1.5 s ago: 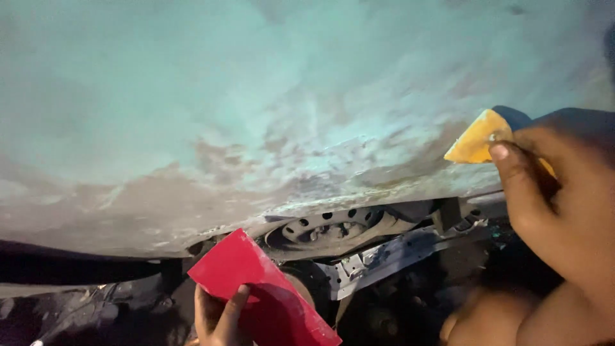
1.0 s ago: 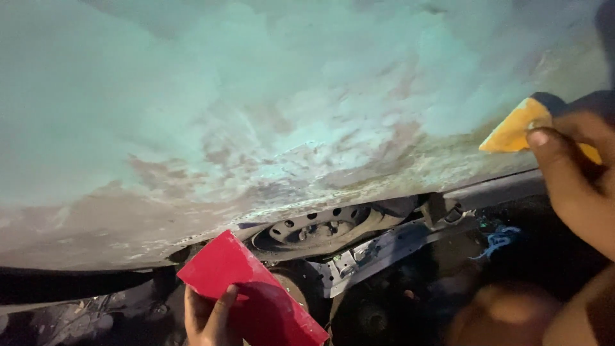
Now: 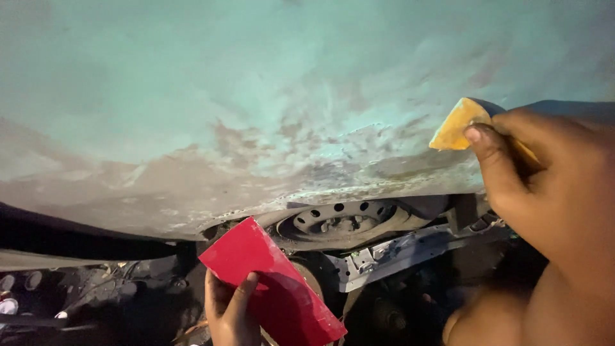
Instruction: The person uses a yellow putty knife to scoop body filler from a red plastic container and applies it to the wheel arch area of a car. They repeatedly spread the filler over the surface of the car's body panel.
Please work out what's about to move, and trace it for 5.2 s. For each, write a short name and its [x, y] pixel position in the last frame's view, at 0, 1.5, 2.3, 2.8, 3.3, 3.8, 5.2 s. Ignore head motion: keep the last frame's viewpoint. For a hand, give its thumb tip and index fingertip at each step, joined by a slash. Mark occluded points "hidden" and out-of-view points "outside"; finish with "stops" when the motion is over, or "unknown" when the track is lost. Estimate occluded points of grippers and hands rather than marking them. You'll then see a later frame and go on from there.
red plastic mixing board: [270, 286] [246, 314] [224, 339] [220, 335] [243, 290] [252, 275] [251, 282]
yellow putty knife: [469, 129] [389, 133] [356, 131] [305, 141] [265, 249] [283, 239] [282, 242]
left hand: [254, 276]/[233, 255] [228, 307]/[207, 283] [204, 336]/[178, 309] [194, 334]/[164, 310] [217, 294]/[203, 277] [226, 284]/[223, 269] [231, 292]/[224, 275]
right hand: [475, 129]/[483, 144] [403, 140]/[418, 160] [364, 135]/[381, 154] [313, 154]/[327, 166] [273, 251]/[283, 272] [298, 245]/[289, 239] [302, 256]/[281, 245]

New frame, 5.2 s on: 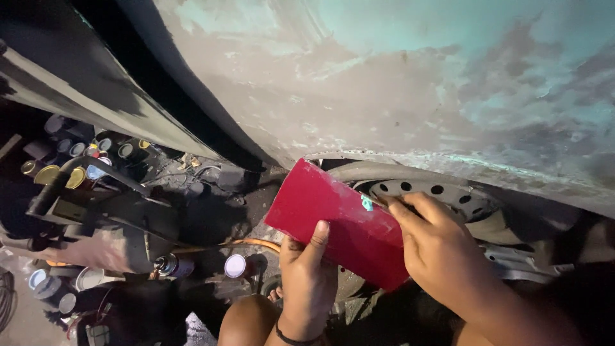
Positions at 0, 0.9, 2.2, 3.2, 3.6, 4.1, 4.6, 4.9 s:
red plastic mixing board: [342, 225] [320, 215] [349, 268] [313, 216] [315, 217] [343, 231] [346, 267] [347, 266]
yellow putty knife: [390, 199] [382, 214] [384, 250] [384, 196] [361, 213] [370, 203] [376, 229] [380, 225]
left hand: [322, 226]/[316, 208] [305, 222]/[293, 200] [337, 238]/[336, 216] [300, 217]/[297, 204] [312, 228]/[307, 214] [332, 229]/[330, 220] [335, 232]/[333, 216] [331, 231]/[329, 213]
right hand: [408, 221]/[388, 202] [399, 235]/[390, 206] [392, 254]/[424, 268] [408, 221]/[396, 194] [373, 236]/[373, 206] [384, 224]/[380, 194] [396, 232]/[393, 243] [397, 232]/[393, 238]

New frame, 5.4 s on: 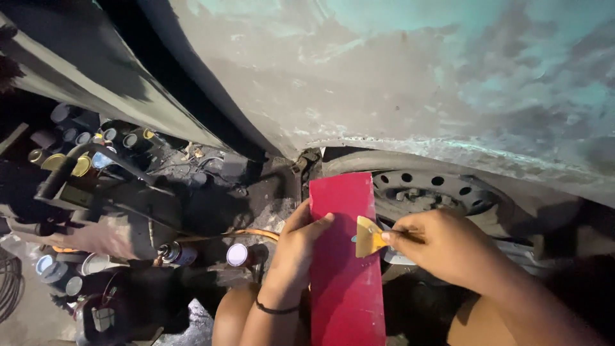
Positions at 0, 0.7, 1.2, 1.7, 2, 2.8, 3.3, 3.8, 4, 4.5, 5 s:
red plastic mixing board: [346, 259] [344, 260] [337, 234] [347, 244] [340, 237] [331, 211] [354, 221] [335, 235] [332, 235] [339, 227] [324, 216]
yellow putty knife: [378, 238] [390, 239] [395, 210] [383, 232] [378, 226] [371, 205] [371, 201] [361, 205] [353, 210] [359, 203] [383, 182]
left hand: [332, 218]/[336, 205] [333, 218]/[336, 204] [314, 206]/[313, 190] [335, 213]/[334, 192] [323, 210]/[321, 194] [308, 209]/[308, 195] [338, 216]/[340, 198] [303, 204]/[302, 192] [303, 206]/[302, 191] [306, 212]/[302, 194] [297, 217]/[290, 197]
right hand: [387, 239]/[404, 255] [402, 239]/[417, 255] [409, 217]/[402, 219] [396, 235]/[399, 241] [396, 230]/[395, 234] [387, 214]/[384, 215] [387, 210]/[383, 210] [393, 218]/[372, 197] [394, 221]/[356, 206] [402, 223]/[365, 201] [404, 207]/[391, 176]

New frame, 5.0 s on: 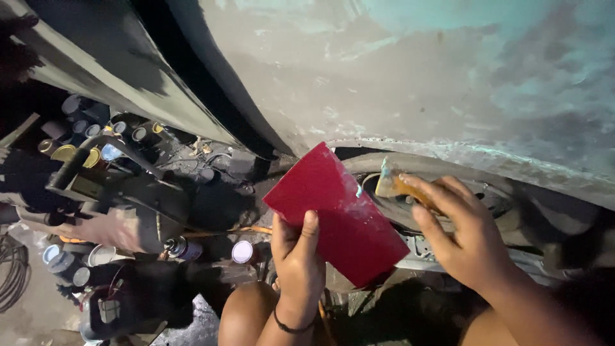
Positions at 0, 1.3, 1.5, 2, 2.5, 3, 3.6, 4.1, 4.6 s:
red plastic mixing board: [336, 215] [344, 219] [349, 227] [362, 240] [316, 204] [350, 219] [357, 235] [353, 238] [327, 221]
yellow putty knife: [398, 184] [394, 219] [396, 222] [408, 201] [406, 202] [392, 203] [387, 214] [392, 193] [397, 197]
left hand: [309, 215]/[302, 195] [316, 214]/[308, 192] [319, 218]/[312, 195] [331, 226]/[327, 198] [301, 222]/[286, 200] [327, 221]/[323, 203] [324, 205]/[324, 193] [322, 211]/[322, 190] [305, 208]/[300, 188]
right hand: [418, 209]/[405, 177] [403, 224]/[394, 222] [402, 225]/[391, 235] [418, 209]/[404, 207] [422, 219]/[412, 188] [402, 219]/[405, 192] [425, 217]/[396, 210] [433, 212]/[404, 195] [411, 211]/[403, 193]

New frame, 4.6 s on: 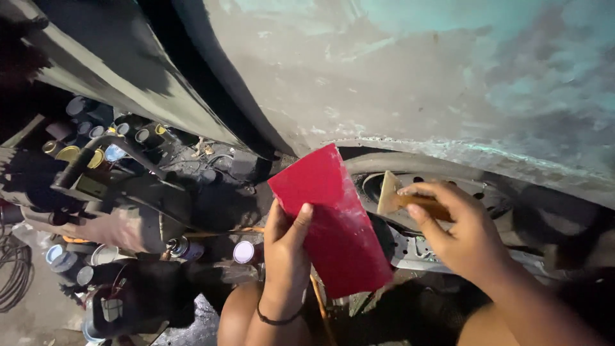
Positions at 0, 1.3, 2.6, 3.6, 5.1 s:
red plastic mixing board: [330, 220] [359, 216] [347, 210] [363, 249] [334, 209]
yellow putty knife: [398, 197] [429, 206] [397, 206] [412, 232] [399, 208]
left hand: [307, 208]/[303, 188] [337, 198]/[334, 186] [325, 211]/[320, 195] [342, 212]/[343, 194] [309, 212]/[296, 189]
right hand: [412, 211]/[404, 193] [434, 223]/[446, 196] [404, 223]/[410, 198] [414, 232]/[401, 245] [407, 224]/[412, 198]

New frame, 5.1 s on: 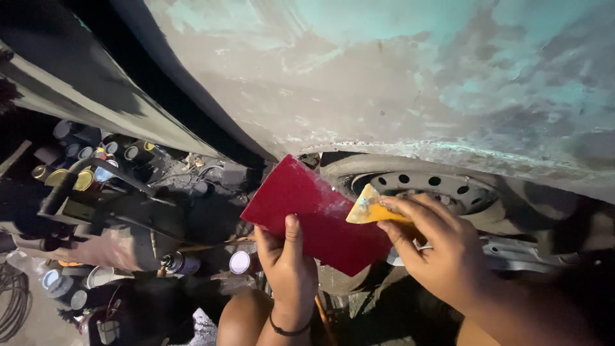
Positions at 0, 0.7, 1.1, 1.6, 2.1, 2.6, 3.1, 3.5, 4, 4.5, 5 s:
red plastic mixing board: [315, 215] [334, 220] [340, 236] [339, 237] [341, 241] [341, 243] [341, 243] [341, 243] [302, 221] [307, 220] [331, 227]
yellow putty knife: [376, 210] [375, 221] [389, 232] [381, 239] [382, 239] [385, 241] [385, 238] [385, 234] [392, 201] [367, 213] [375, 219]
left hand: [289, 220]/[276, 198] [310, 216]/[305, 202] [308, 226]/[301, 202] [309, 235]/[301, 212] [311, 237]/[302, 215] [315, 241]/[308, 224] [318, 240]/[312, 226] [318, 240]/[311, 224] [278, 225]/[263, 203] [288, 231]/[274, 213] [315, 229]/[308, 212]
right hand: [385, 224]/[387, 199] [373, 236]/[378, 206] [396, 237]/[379, 247] [389, 237]/[376, 240] [391, 231]/[378, 231] [389, 231]/[381, 238] [388, 226]/[374, 232] [394, 231]/[386, 203] [396, 217]/[401, 205] [371, 233]/[375, 211] [376, 238]/[382, 224]

